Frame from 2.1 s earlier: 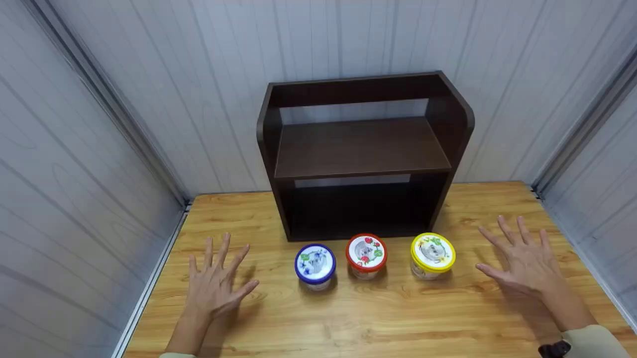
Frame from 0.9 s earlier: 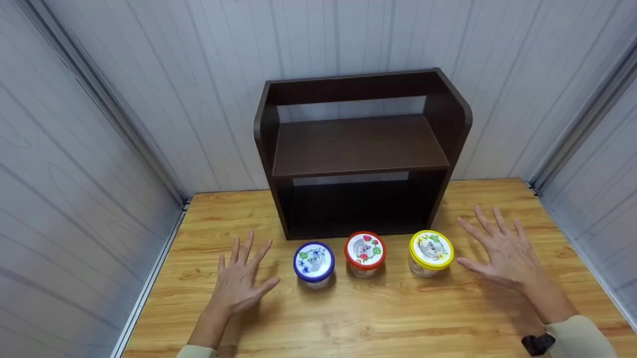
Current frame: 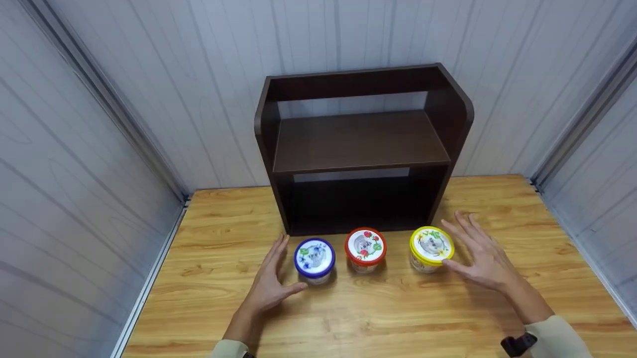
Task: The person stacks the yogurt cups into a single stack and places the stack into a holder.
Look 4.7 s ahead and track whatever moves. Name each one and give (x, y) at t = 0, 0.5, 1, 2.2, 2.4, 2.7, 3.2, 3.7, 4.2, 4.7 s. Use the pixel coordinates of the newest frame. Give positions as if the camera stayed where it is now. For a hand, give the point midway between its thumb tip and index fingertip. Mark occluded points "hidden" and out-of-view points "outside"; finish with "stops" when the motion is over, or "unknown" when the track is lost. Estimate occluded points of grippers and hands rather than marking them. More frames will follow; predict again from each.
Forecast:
yogurt cup with yellow lid: (431, 250) (431, 250) (431, 250) (431, 247) (431, 243) (431, 239) (430, 232) (427, 224) (413, 221) (394, 219)
left hand: (295, 259) (299, 259) (305, 257) stops
right hand: (439, 240) (436, 245) (435, 244) (430, 245) (430, 240) (429, 237) (430, 231) (427, 223) (411, 220) (394, 219)

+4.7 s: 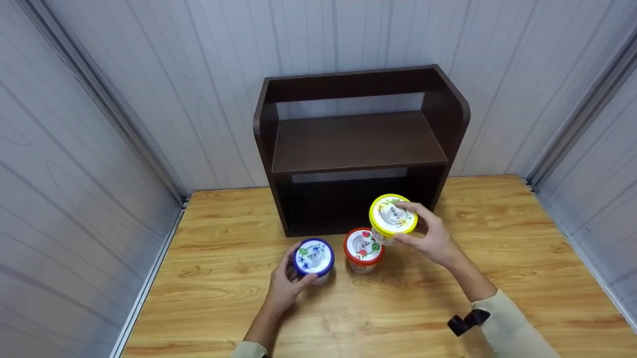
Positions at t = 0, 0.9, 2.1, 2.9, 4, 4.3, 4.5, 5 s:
yogurt cup with yellow lid: (392, 219) (362, 224) (328, 234) (319, 238) (310, 243) stops
right hand: (392, 219) (360, 223) (326, 233) (317, 236) (311, 241) (311, 242) (311, 241) (318, 240)

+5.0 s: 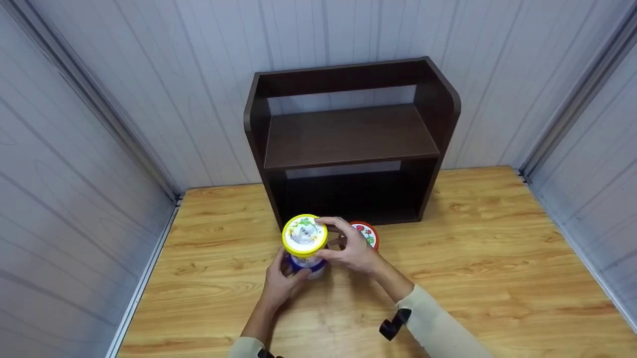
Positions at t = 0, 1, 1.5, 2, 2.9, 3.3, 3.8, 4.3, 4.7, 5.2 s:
right hand: (312, 235) (341, 230) (355, 229) (364, 228) (365, 234) (362, 238) stops

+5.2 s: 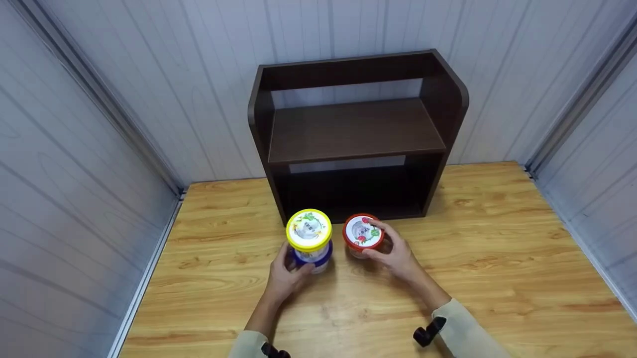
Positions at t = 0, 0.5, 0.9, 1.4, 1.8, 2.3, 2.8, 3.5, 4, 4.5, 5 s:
yogurt cup with red lid: (363, 235) (366, 231) (366, 225) (367, 216) (368, 210) (368, 203) (364, 200) (356, 194) (343, 191) (328, 191) (315, 197)
right hand: (363, 234) (365, 230) (365, 224) (367, 215) (369, 208) (368, 201) (365, 198) (356, 192) (343, 189) (328, 190) (315, 195)

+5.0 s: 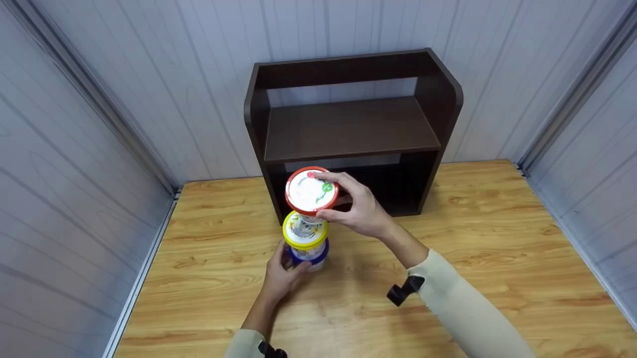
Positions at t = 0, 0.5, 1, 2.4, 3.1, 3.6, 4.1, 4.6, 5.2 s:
yogurt cup with red lid: (312, 195) (305, 202) (304, 208) stops
right hand: (312, 193) (305, 198) (303, 205) (304, 204) (320, 202) (326, 211) (324, 225) (322, 237) (317, 244)

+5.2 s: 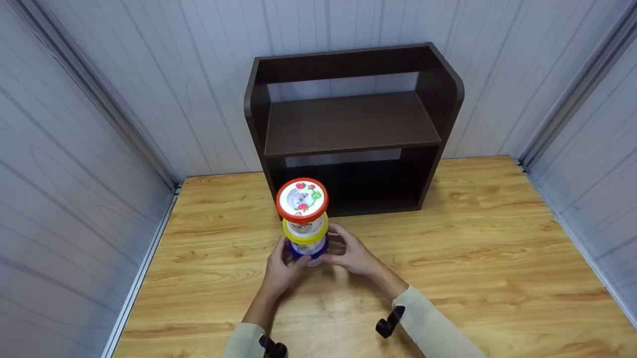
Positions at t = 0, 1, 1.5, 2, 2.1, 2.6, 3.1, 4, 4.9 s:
left hand: (299, 240) (299, 240) (294, 238) (278, 221) (275, 215) (264, 191) (252, 160) (251, 133) (254, 111)

